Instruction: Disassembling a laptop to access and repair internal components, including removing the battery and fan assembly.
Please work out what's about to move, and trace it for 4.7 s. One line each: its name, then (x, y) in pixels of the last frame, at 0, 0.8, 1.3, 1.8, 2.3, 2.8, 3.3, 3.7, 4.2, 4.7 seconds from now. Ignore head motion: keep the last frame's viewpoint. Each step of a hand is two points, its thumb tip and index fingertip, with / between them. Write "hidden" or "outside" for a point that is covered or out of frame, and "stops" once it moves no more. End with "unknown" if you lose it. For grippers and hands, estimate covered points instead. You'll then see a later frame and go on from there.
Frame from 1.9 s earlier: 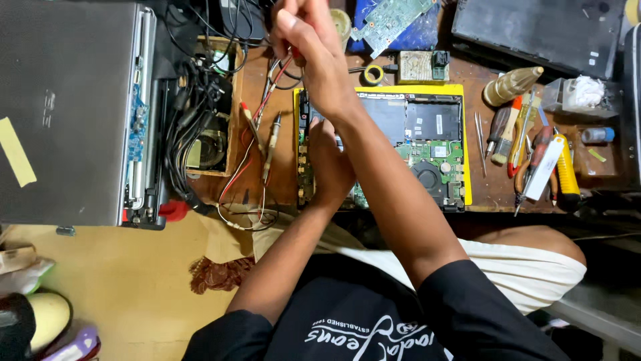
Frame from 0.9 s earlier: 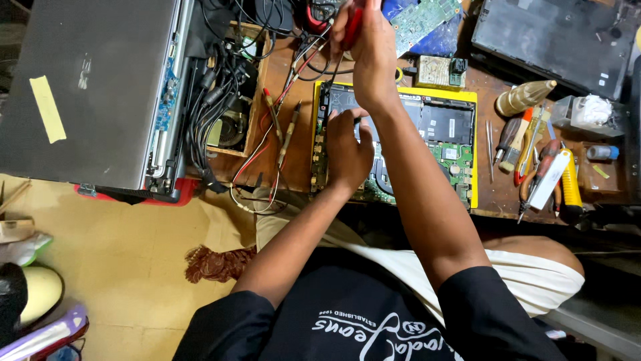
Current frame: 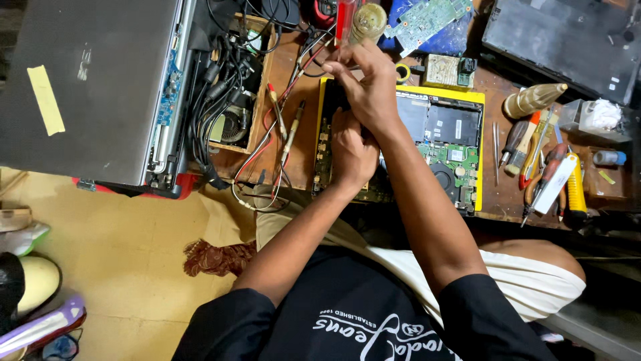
red-handled screwdriver: (340, 45) (347, 45) (347, 44) (345, 47) (346, 44) (415, 41) (447, 67) (447, 72) (456, 81) (516, 126)
left hand: (368, 126)/(366, 114) (368, 127)/(367, 116) (369, 131)/(366, 112) (369, 129)/(366, 120) (367, 132)/(368, 114) (368, 119)/(372, 114) (360, 113)/(361, 111) (362, 112)/(363, 110) (374, 114)/(368, 109) (397, 133)/(400, 129)
right hand: (325, 62)/(334, 61) (330, 62)/(334, 63) (338, 61)/(331, 58) (327, 66)/(335, 65) (335, 66)/(331, 64) (382, 61)/(379, 52) (421, 80)/(424, 73) (419, 83)/(421, 79) (431, 93)/(431, 86) (516, 152)/(508, 138)

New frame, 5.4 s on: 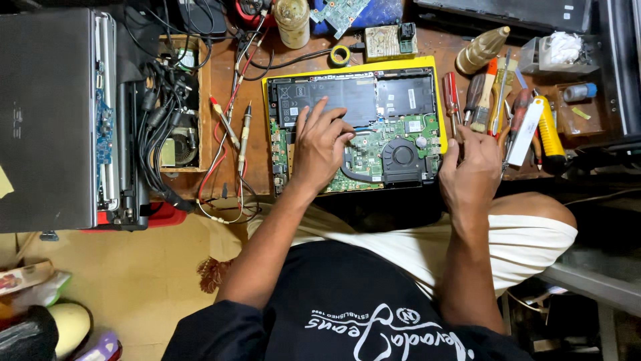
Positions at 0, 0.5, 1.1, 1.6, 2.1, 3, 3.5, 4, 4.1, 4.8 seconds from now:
left hand: (353, 138)/(351, 135) (350, 129)/(349, 132) (327, 108)/(299, 96) (276, 97)/(262, 84) (279, 96)/(274, 73) (279, 97)/(275, 87) (281, 97)/(275, 87) (280, 97)/(273, 83) stops
right hand: (457, 151)/(454, 136) (377, 122)/(382, 110) (365, 124)/(376, 111) (357, 127)/(378, 109) (358, 126)/(377, 107) (399, 114)/(387, 107) (405, 107)/(404, 100) (380, 113)/(383, 116) (379, 111)/(383, 118) (381, 108)/(381, 115)

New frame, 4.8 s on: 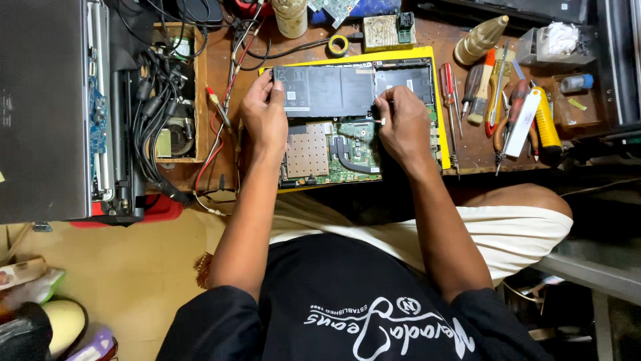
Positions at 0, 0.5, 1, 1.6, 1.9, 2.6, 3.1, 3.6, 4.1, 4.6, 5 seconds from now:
left hand: (277, 85)/(270, 72) (277, 87)/(270, 73) (284, 87)/(275, 79) (280, 90)/(271, 80) (286, 102)/(270, 89) (244, 129)/(246, 115) (256, 138)/(259, 125) (268, 141)/(272, 130) (312, 176)/(283, 129) (314, 183)/(294, 130) (328, 165)/(305, 123)
right hand: (380, 100)/(380, 108) (378, 100)/(381, 109) (380, 97)/(383, 102) (379, 98)/(380, 105) (380, 100)/(381, 104) (386, 102)/(379, 100) (386, 102)/(382, 102) (386, 102)/(382, 101) (386, 102)/(381, 102) (416, 96)/(411, 95) (501, 146)/(477, 129)

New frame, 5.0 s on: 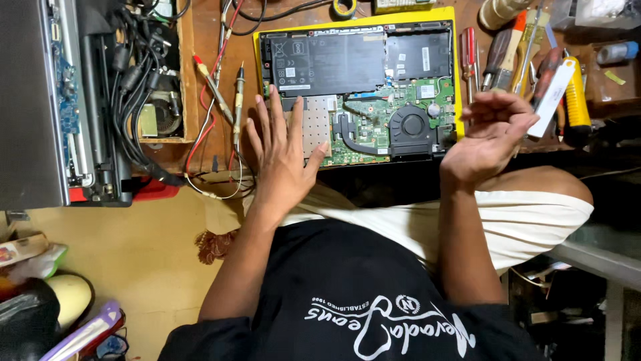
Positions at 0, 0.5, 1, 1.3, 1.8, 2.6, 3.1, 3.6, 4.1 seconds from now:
red-handled screwdriver: (468, 78) (468, 78) (468, 78) (468, 78) (477, 83) outside (594, 132) (547, 107) (511, 91)
left hand: (331, 145)/(305, 97) (371, 112)/(350, 65) (357, 105)/(357, 103) (348, 96)/(352, 94) (354, 101)/(352, 99) (418, 135)/(426, 120) (425, 169)/(432, 135) stops
right hand: (532, 126)/(504, 105) (511, 120)/(474, 103) (525, 118)/(489, 103) (528, 106)/(510, 105) (471, 115)/(477, 114) outside/(625, 82) outside/(583, 129) (628, 106)/(538, 107) (586, 82)/(503, 96)

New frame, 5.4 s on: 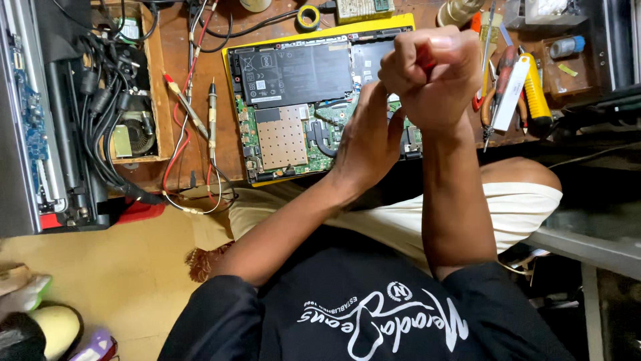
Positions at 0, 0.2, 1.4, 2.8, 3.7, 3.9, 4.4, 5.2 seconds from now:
red-handled screwdriver: (421, 62) (421, 59) (422, 79) (463, 52) (448, 50) (448, 52) (436, 53) (422, 45)
left hand: (398, 111)/(393, 88) (397, 94)/(396, 86) (358, 102)/(368, 70) (349, 81)/(353, 82) (349, 81)/(353, 79) (346, 84)/(355, 72) (329, 99)/(356, 74) (355, 77)/(353, 73)
right hand: (450, 31)/(430, 61) (441, 39)/(418, 67) (400, 80)/(398, 72) (430, 64)/(419, 55) (430, 57)/(426, 48) (420, 55)/(415, 47) (426, 58)/(418, 56) (406, 49)/(428, 24)

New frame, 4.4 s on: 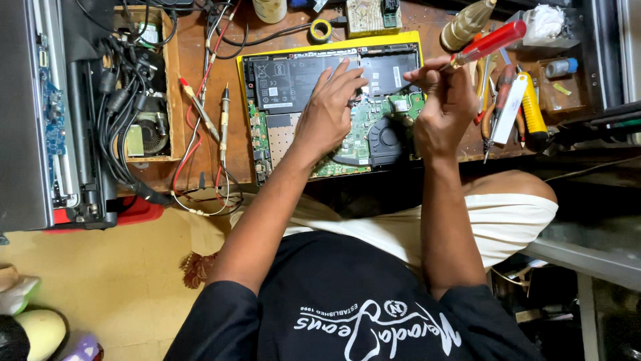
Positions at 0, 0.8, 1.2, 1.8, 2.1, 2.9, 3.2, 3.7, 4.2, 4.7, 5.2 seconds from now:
red-handled screwdriver: (447, 66) (434, 58) (437, 60) (438, 47) (442, 43) (443, 41) (429, 46) (439, 46) (428, 48) stops
left hand: (339, 106)/(366, 83) (365, 86)/(364, 82) stops
right hand: (436, 71)/(429, 68) (419, 61)/(440, 39) (422, 63)/(441, 46) (423, 48)/outside (464, 7)/outside outside/(457, 27) (475, 8)/(456, 13) (493, 7)/(446, 27) (488, 25)/(429, 34) (421, 56)/(417, 50) (415, 62)/(411, 57)

